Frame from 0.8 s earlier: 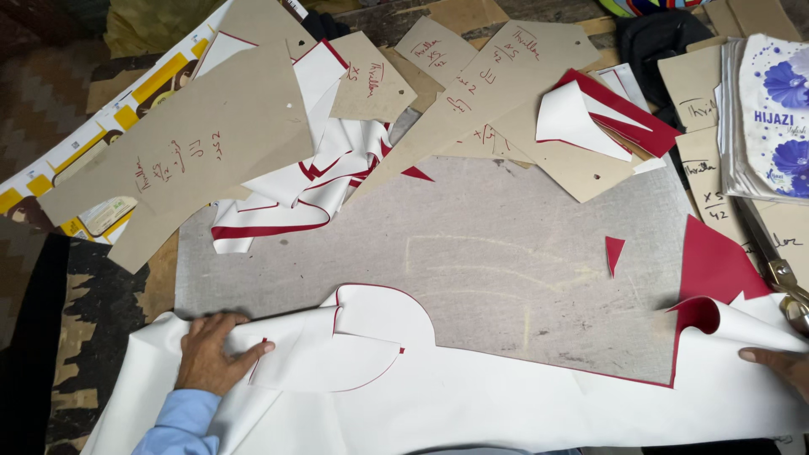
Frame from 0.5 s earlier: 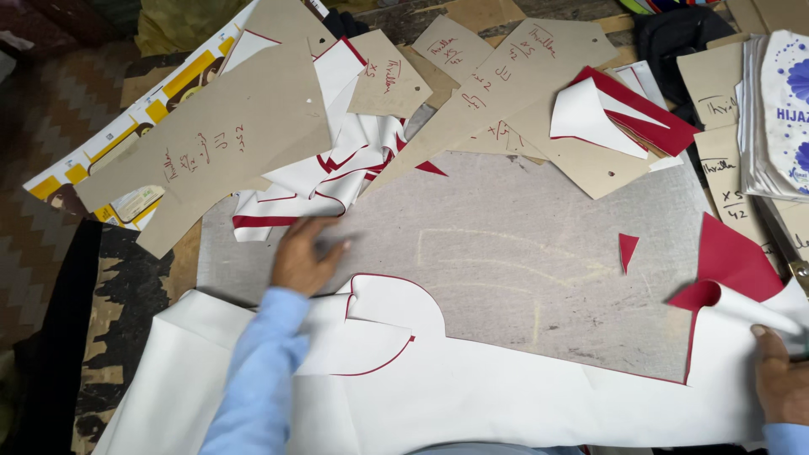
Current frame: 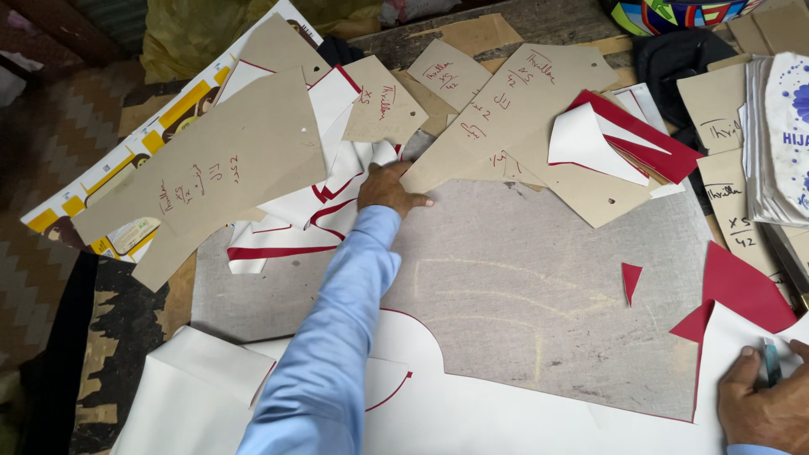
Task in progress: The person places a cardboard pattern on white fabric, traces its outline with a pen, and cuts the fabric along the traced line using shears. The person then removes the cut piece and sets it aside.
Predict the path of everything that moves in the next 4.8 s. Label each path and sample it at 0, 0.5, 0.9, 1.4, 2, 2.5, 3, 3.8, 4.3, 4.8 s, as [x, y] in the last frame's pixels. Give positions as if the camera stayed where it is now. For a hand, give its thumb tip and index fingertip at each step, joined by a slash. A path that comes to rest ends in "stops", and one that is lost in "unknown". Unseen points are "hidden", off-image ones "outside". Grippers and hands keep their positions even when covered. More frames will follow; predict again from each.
large white fabric sheet with red backing: [461, 417] [466, 432] [469, 431] [449, 420] [467, 441] [354, 346] [356, 351] [341, 190] [322, 341] [320, 375]
large tapered cardboard pattern: [496, 114] [383, 85] [223, 129] [233, 154] stops
teal utility knife: [770, 363] [783, 366] outside outside outside [706, 226] [720, 249] [749, 199] [652, 375] [714, 389]
left hand: [432, 206]/[411, 164] [214, 135]/[194, 115] [131, 212]/[104, 209] [270, 419]/[270, 336] [221, 369]/[197, 345] [151, 309]/[111, 303] outside/[299, 453] [148, 392]/[144, 369] [104, 405]/[104, 380] outside/[155, 398]
right hand: [757, 362]/[795, 364] [763, 372]/[784, 370] [769, 373]/[791, 364] [768, 395]/[777, 366] outside [651, 227]/[696, 213] [705, 200]/[719, 194] [770, 120]/[755, 131] [617, 338]/[628, 336] [653, 372]/[715, 367]

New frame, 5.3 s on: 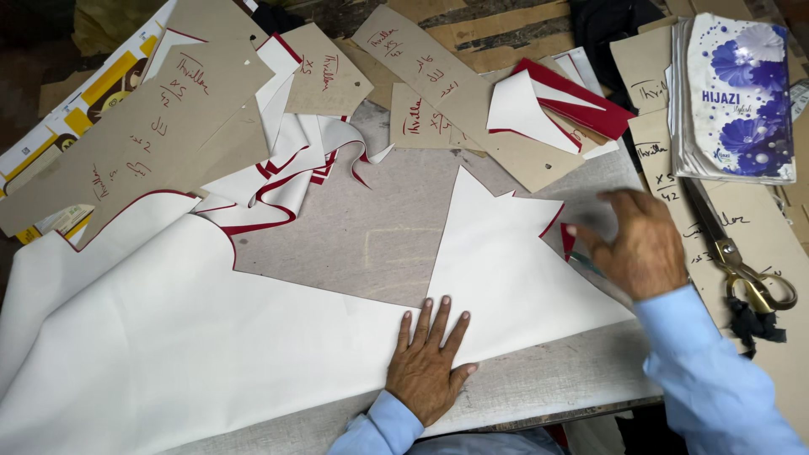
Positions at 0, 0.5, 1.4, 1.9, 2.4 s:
white and red cut fabric pieces: [523, 111] [524, 98] [543, 29] stops
long cardboard strip pattern: [461, 99] [461, 99] [456, 89] [412, 101] [412, 101]
small cardboard pattern piece: hidden hidden hidden [493, 171] [526, 218]
left hand: [478, 360]/[466, 308] [482, 360]/[468, 306] [484, 363]/[470, 308] [484, 360]/[471, 309] [486, 361]/[448, 289]
right hand: [570, 224]/[601, 194] [545, 96]/[527, 50] [471, 167]/[505, 108] [485, 158]/[494, 113] [534, 249]/[531, 217]

